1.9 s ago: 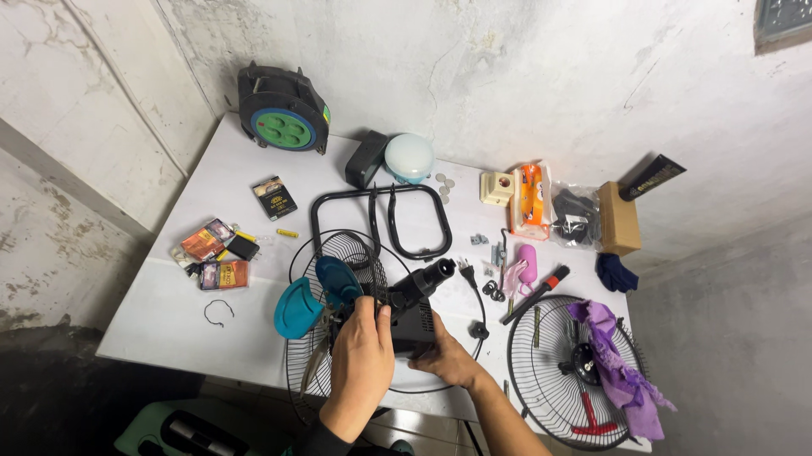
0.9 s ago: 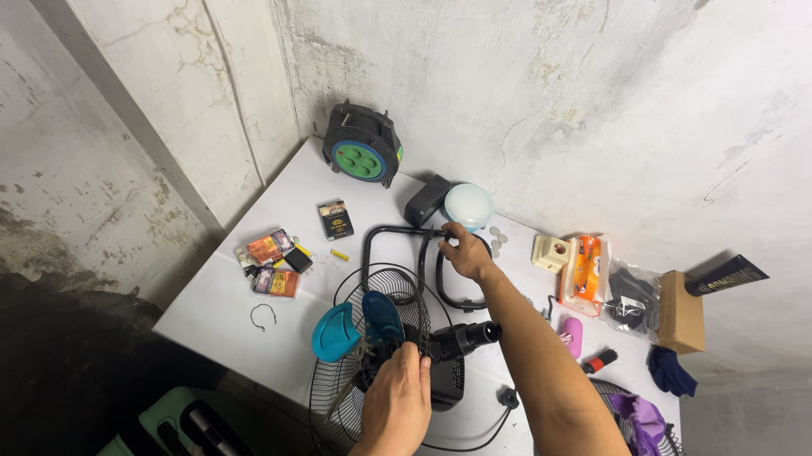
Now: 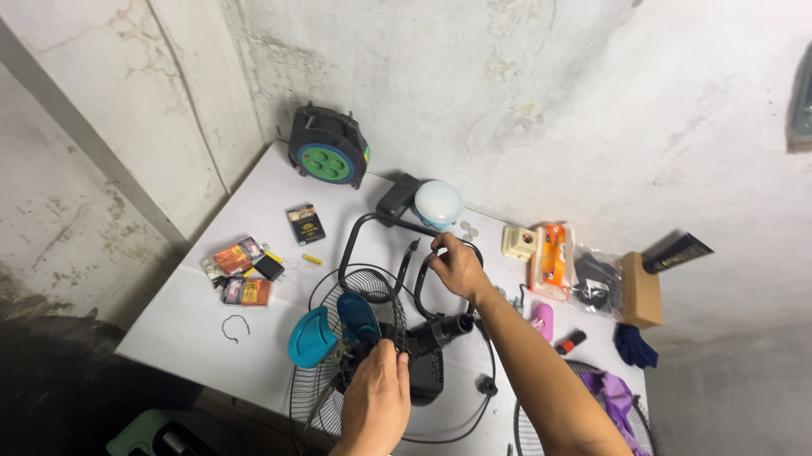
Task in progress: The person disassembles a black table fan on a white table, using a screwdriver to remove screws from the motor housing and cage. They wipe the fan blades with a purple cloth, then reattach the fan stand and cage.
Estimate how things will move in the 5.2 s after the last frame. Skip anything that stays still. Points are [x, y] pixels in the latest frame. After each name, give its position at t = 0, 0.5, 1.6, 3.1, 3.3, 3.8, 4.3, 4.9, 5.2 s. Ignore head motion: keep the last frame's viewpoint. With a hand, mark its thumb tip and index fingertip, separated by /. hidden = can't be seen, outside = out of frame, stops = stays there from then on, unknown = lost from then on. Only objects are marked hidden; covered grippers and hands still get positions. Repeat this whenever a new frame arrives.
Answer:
black fan head with blue blades: [373, 355] [372, 355] [381, 369] [375, 360] [375, 360] [377, 358] [380, 356] [397, 349] [395, 347]
black tubular fan stand: [410, 263] [467, 272] outside outside [533, 454] [540, 438] [557, 441] [565, 451] outside
left hand: [405, 357]/[393, 361] [398, 350]/[385, 353] [411, 324]/[399, 321] [403, 331]/[408, 303] [405, 336]/[414, 299] [417, 338]/[426, 300] [417, 333]/[428, 297] [433, 328]/[440, 303] [434, 326]/[444, 305]
right hand: [431, 260]/[436, 247] [480, 274]/[494, 267] [623, 435]/[626, 433] [491, 389]/[499, 380] [488, 386]/[495, 375] [485, 381]/[495, 365] [494, 383]/[509, 368] [502, 385]/[517, 368] [515, 397]/[529, 375]

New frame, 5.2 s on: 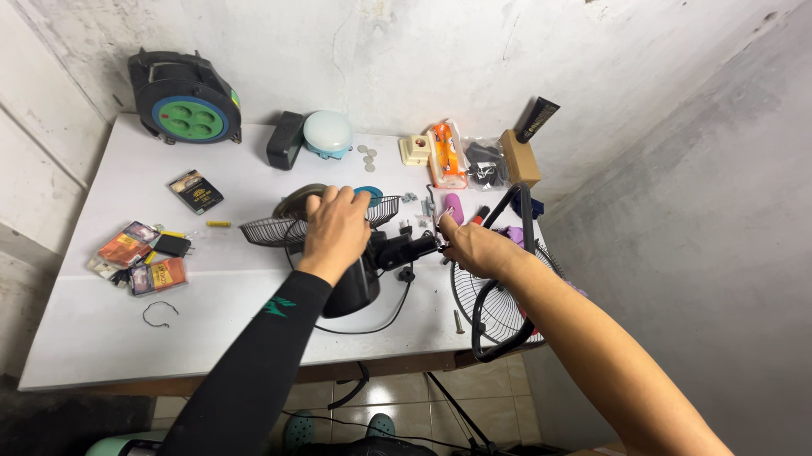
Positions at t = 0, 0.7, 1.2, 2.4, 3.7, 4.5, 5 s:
black fan head with blue blades: [336, 248] [336, 248] [352, 244] [357, 244] [357, 244] [350, 252] [348, 253]
black tubular fan stand: [502, 269] [504, 284] [517, 293] [511, 319] [502, 353] [548, 372] [540, 363]
left hand: [364, 220]/[366, 198] [377, 224]/[385, 214] [408, 225]/[415, 203] [463, 301]/[449, 261] [451, 276]/[446, 277] [401, 280]/[402, 283] [396, 273]/[402, 270]
right hand: [447, 253]/[453, 232] [450, 263]/[459, 244] [462, 270]/[470, 250] [454, 292]/[460, 270] [478, 333]/[485, 293] [520, 333]/[510, 310] [508, 330]/[504, 307]

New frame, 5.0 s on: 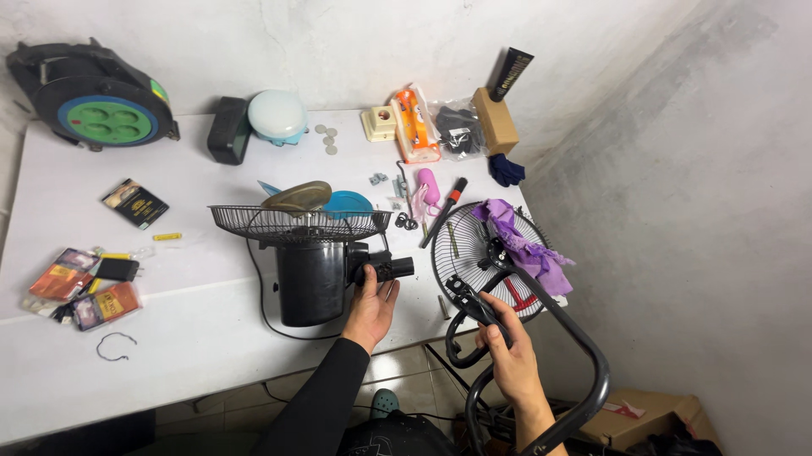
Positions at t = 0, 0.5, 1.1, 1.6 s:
black fan head with blue blades: [312, 253] [279, 258] [256, 263] [254, 265]
black tubular fan stand: [523, 355] [471, 310] [434, 298] [416, 292]
left hand: [366, 268]/[374, 262] [335, 269]/[362, 261] [311, 274]/[347, 264] [309, 273]/[346, 263]
right hand: [486, 323]/[482, 296] [430, 299]/[438, 263] [395, 286]/[405, 250] [374, 286]/[384, 249]

